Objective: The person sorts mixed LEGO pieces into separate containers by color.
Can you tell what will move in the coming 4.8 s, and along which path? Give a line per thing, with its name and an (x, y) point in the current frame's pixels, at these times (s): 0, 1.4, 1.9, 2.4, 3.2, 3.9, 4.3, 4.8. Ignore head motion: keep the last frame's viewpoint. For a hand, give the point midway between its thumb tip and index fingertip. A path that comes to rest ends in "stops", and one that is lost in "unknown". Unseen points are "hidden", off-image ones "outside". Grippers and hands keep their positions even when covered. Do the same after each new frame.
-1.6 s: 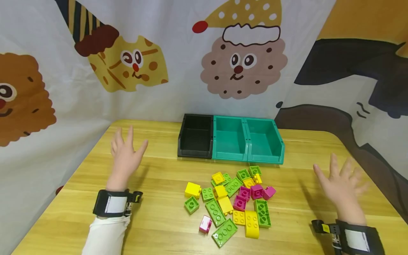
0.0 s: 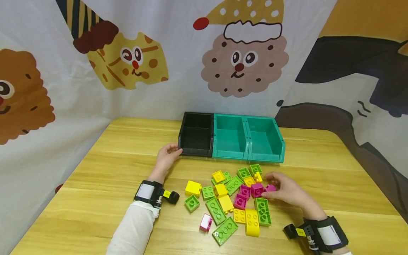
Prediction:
small magenta brick: (270, 189) (275, 152) (262, 145) (259, 146) (258, 147) stops
right hand: (265, 187) (276, 149) (264, 141) (260, 145) (257, 146) (266, 147) (267, 158) (265, 165)

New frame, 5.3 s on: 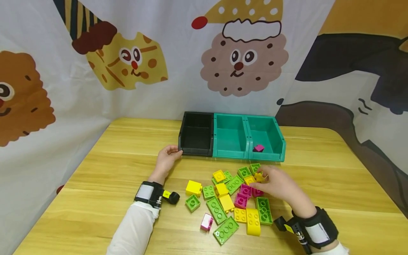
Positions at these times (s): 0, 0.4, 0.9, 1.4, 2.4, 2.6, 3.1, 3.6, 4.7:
magenta square brick: (258, 191) (257, 190) (257, 189) (259, 186) (260, 140) (258, 140) (257, 142) stops
right hand: (256, 180) (256, 185) (256, 187) (258, 185) (263, 138) (261, 139) (259, 141) (259, 144) (264, 140)

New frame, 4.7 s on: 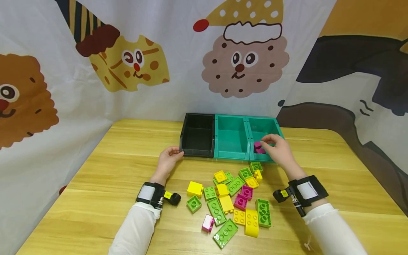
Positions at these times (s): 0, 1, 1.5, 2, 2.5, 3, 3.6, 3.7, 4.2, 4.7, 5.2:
small yellow brick: (258, 175) (258, 175) (258, 173) (258, 174) (259, 172) (259, 167) (247, 144) (244, 142) (232, 142) (230, 146) (229, 147)
right hand: (265, 142) (265, 164) (259, 171) (259, 175) (261, 172) (261, 165) (251, 142) (247, 140) (236, 142) (234, 145) (232, 147)

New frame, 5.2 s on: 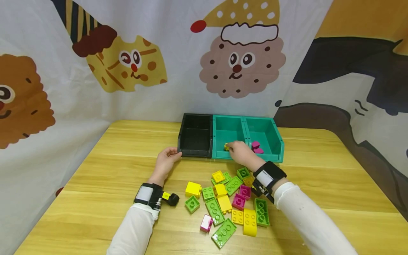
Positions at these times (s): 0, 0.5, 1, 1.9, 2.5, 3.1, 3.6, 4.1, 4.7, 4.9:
green square brick: (254, 167) (254, 167) (254, 167) (255, 167) (255, 167) (256, 168) (256, 156) (237, 137) (202, 139) (199, 140)
right hand: (230, 147) (237, 142) (251, 152) (262, 168) (259, 168) (261, 169) (261, 157) (241, 139) (206, 139) (202, 140)

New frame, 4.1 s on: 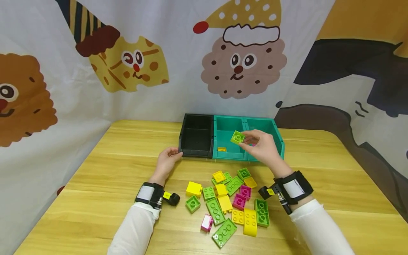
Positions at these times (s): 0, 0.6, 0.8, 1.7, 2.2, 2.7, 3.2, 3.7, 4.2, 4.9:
green square brick: (238, 137) (203, 139) (200, 140) (195, 147) stops
right hand: (242, 139) (207, 139) (203, 140) (193, 153) (193, 151) (217, 150) (242, 162) (255, 186) (258, 206) (259, 219)

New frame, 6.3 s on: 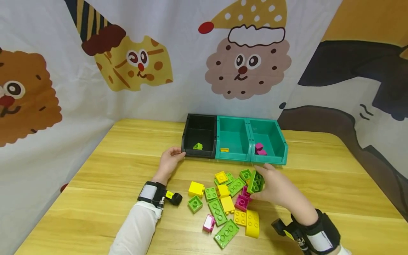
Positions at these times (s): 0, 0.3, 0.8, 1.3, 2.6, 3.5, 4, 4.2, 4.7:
long green brick: (256, 182) (244, 157) (215, 133) (198, 141) stops
right hand: (255, 182) (243, 157) (214, 133) (200, 140) (196, 144) (204, 131) (224, 147) (239, 154) (254, 169)

